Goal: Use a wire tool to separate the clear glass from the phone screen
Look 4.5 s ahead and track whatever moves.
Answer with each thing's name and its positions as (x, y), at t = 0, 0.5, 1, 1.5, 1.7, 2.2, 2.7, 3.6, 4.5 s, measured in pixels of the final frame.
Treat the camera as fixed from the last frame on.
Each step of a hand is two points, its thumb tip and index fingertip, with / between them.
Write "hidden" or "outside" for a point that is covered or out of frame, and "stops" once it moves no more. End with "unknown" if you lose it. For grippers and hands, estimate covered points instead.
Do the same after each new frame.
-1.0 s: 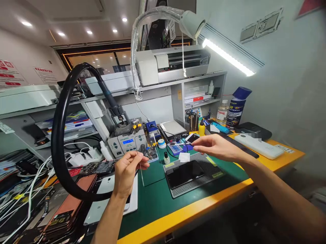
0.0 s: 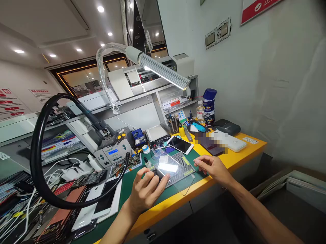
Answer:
clear glass screen panel: (176, 173) (179, 172) (176, 168) (173, 167) (170, 164) (160, 163) (158, 161) (154, 158) (153, 158)
left hand: (161, 180)/(170, 176) (163, 180)/(173, 178) (168, 178)/(174, 175) (165, 175)/(169, 169) (166, 170)/(165, 164) (140, 171)/(140, 167) (135, 168)/(136, 163) stops
right hand: (194, 160)/(194, 164) (208, 173)/(205, 178) (195, 182)/(195, 193) (185, 172)/(190, 183) (181, 162)/(186, 171) (175, 153)/(177, 154) (175, 153)/(177, 155) (168, 151)/(170, 151) (166, 152)/(168, 152)

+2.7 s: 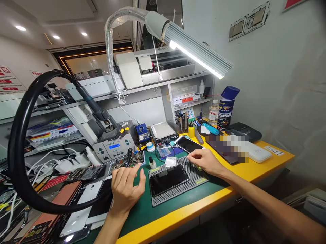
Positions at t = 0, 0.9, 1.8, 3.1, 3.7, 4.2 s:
clear glass screen panel: (166, 164) (162, 160) (160, 159) (163, 158) (167, 169) (169, 176)
left hand: (140, 170)/(142, 165) (140, 171)/(142, 166) (140, 172)/(142, 167) (125, 162)/(132, 163) (134, 162)/(137, 168) (138, 168)/(141, 172)
right hand: (186, 157)/(188, 159) (177, 153)/(178, 153) (175, 153)/(176, 153) (190, 160)/(198, 166) (191, 169)/(200, 172) (191, 167)/(198, 175)

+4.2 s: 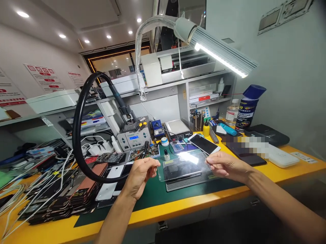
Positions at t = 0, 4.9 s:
clear glass screen panel: (184, 166) (191, 133)
left hand: (157, 156)/(159, 159) (176, 140)/(176, 139)
right hand: (206, 160)/(212, 169) (226, 157)/(231, 172)

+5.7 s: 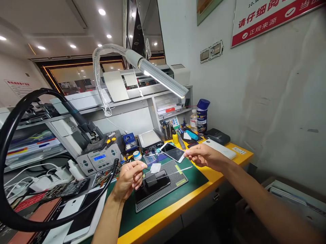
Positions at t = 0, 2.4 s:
clear glass screen panel: (167, 161) (146, 154)
left hand: (144, 162)/(146, 165) (131, 161)/(132, 164)
right hand: (184, 151)/(187, 157) (158, 144)/(157, 147)

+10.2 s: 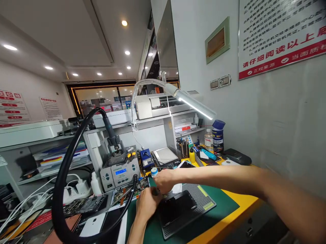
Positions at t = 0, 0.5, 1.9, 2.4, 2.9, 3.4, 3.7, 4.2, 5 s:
clear glass screen panel: hidden hidden hidden hidden hidden hidden hidden (167, 168) (139, 166)

